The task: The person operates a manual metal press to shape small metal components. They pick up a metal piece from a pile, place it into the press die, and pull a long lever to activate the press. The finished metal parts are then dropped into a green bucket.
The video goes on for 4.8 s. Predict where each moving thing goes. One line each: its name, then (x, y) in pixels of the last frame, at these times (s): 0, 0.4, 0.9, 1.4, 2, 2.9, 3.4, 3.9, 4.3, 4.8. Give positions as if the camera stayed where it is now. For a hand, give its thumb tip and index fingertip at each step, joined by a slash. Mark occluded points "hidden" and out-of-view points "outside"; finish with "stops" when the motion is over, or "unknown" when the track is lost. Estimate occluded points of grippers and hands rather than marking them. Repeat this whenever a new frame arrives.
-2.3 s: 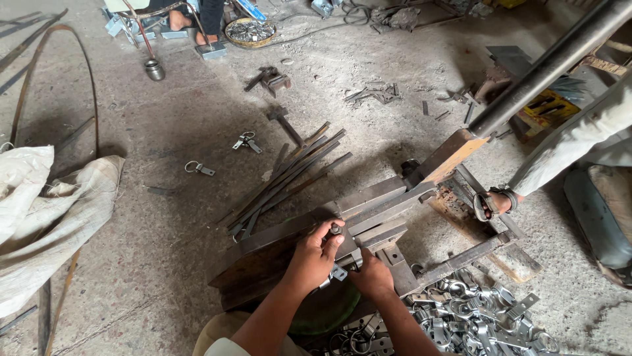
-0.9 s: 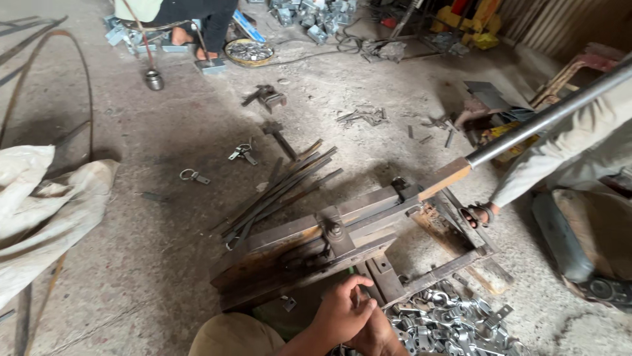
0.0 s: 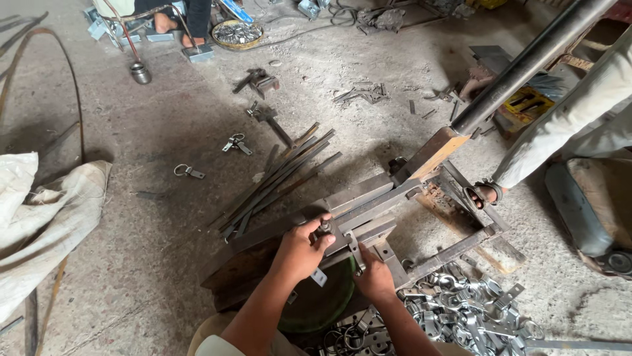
metal clamp with ring: (355, 253) (352, 264) (354, 259) (354, 261) (354, 263) (352, 265) (378, 242) (354, 250) (350, 260) (349, 257)
metal clamp with ring: (317, 276) (317, 274) (317, 277) (319, 275) hidden hidden hidden (280, 256) stops
right hand: (352, 273)/(360, 240) (347, 276)/(355, 243) (348, 275)/(359, 248) (346, 279)/(361, 257) (347, 282)/(358, 259) (345, 282)/(357, 260) (371, 265)/(388, 246) (347, 267)/(360, 245) (341, 273)/(354, 248) (340, 272)/(354, 251)

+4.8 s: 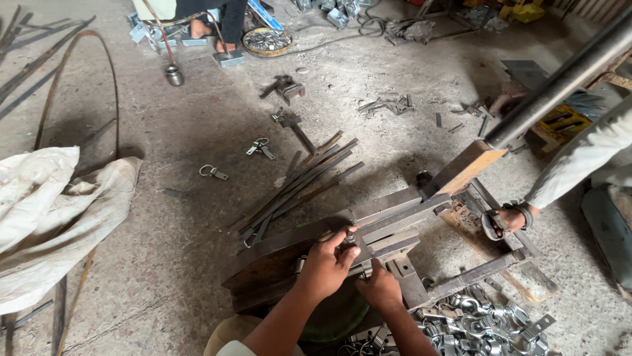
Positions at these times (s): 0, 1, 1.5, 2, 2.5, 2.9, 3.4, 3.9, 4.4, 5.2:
metal clamp with ring: (366, 267) (309, 124) (219, 157) stops
metal clamp with ring: (300, 265) (338, 303) (374, 318) (396, 264) (384, 275) (381, 273) (388, 276) (399, 260) (376, 265) (373, 264)
metal clamp with ring: hidden hidden hidden hidden hidden (338, 297) (327, 303) hidden hidden hidden
left hand: (358, 250)/(354, 229) (338, 273)/(334, 263) (368, 305)/(366, 289) (358, 243)/(357, 227) (365, 243)/(367, 230) (366, 242)/(367, 229) (364, 239)/(364, 227) stops
right hand: (357, 283)/(374, 262) (382, 245)/(394, 226) (381, 288)/(375, 292) (388, 288)/(399, 265) (376, 293)/(384, 263) (372, 292)/(382, 264) (378, 287)/(390, 267) (386, 277)/(405, 264) (364, 276)/(379, 259) (363, 272)/(379, 256)

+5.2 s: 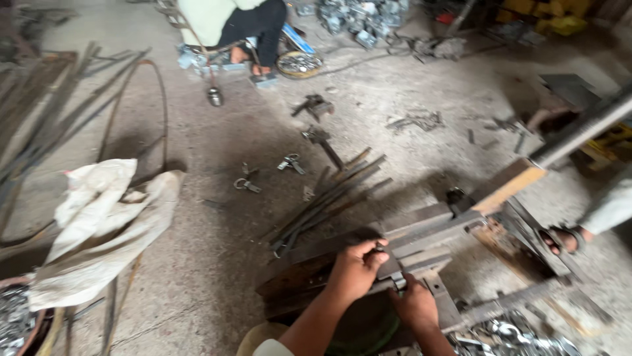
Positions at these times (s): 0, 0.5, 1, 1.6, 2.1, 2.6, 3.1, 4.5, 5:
metal clamp with ring: (399, 281) (355, 230) (310, 179) (280, 139) stops
metal clamp with ring: hidden hidden (378, 284) (428, 319) (418, 282) (400, 292) (404, 292) (396, 285) (397, 286)
left hand: (385, 255)/(384, 243) (377, 264)/(372, 246) (388, 294)/(387, 281) (382, 273)/(378, 271) (388, 252)/(384, 244) stops
right hand: (389, 290)/(406, 273) (440, 350)/(435, 331) (390, 276)/(410, 260) (432, 291)/(426, 294) (406, 300)/(425, 277) (390, 306)/(404, 280) (394, 307)/(407, 282) (384, 295)/(401, 277) (387, 294)/(403, 274)

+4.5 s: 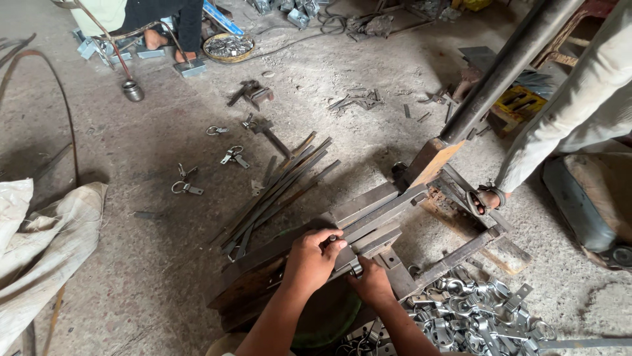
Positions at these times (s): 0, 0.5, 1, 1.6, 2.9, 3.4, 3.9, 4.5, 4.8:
metal clamp with ring: (355, 267) (357, 267) (370, 326) (209, 184) (240, 174) stops
metal clamp with ring: hidden hidden hidden (307, 298) (363, 270) stops
left hand: (345, 242)/(341, 232) (345, 241)/(340, 230) (322, 269)/(323, 270) (371, 349)/(358, 348) (358, 218)/(345, 233) (360, 219)/(347, 235) (361, 222)/(350, 234) stops
right hand: (346, 278)/(359, 257) (348, 277)/(361, 254) (394, 337)/(365, 314) (352, 308)/(348, 286) (361, 289)/(368, 263) (356, 295)/(366, 266) (358, 294)/(361, 267) (366, 295)/(371, 264) (361, 295)/(366, 262)

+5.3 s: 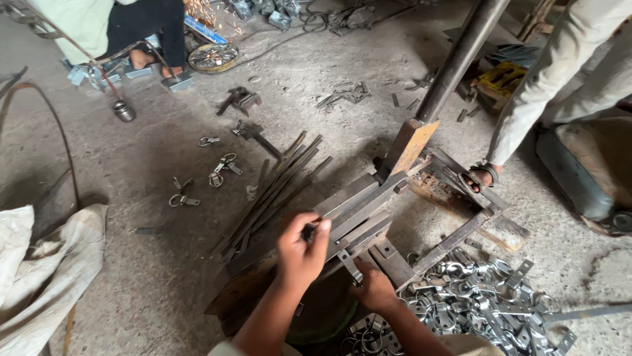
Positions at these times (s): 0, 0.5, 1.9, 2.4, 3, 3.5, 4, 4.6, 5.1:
metal clamp with ring: (351, 268) (333, 261) (344, 269) (346, 269) (346, 265) (347, 267) (344, 270) stops
left hand: (327, 223)/(322, 220) (319, 251)/(311, 241) (323, 202)/(295, 183) (328, 204)/(305, 200) (327, 202)/(308, 210) (327, 206)/(305, 214) stops
right hand: (350, 287)/(354, 257) (328, 279)/(334, 249) (343, 289)/(348, 258) (345, 287)/(349, 259) (346, 284)/(351, 259) (346, 287)/(353, 263) (343, 290)/(350, 265) stops

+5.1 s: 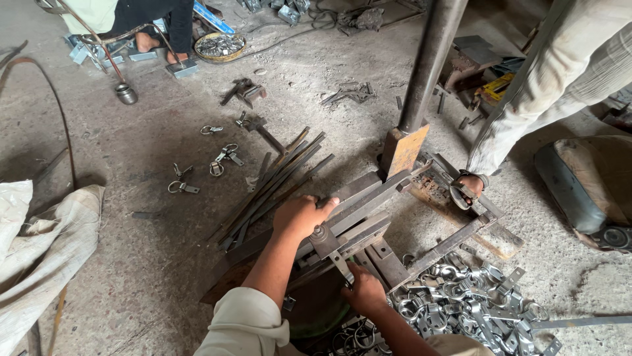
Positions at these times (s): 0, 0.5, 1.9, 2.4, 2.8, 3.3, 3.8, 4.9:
metal clamp with ring: (344, 269) (343, 268) (343, 269) (344, 269) (368, 254) (368, 248) (344, 263) (365, 264)
right hand: (344, 291)/(350, 262) (342, 291)/(351, 262) (342, 290)/(350, 263) (344, 291)/(351, 264) (364, 278)/(377, 255) (361, 265)/(376, 246) (338, 275)/(348, 252) (367, 282)/(369, 260)

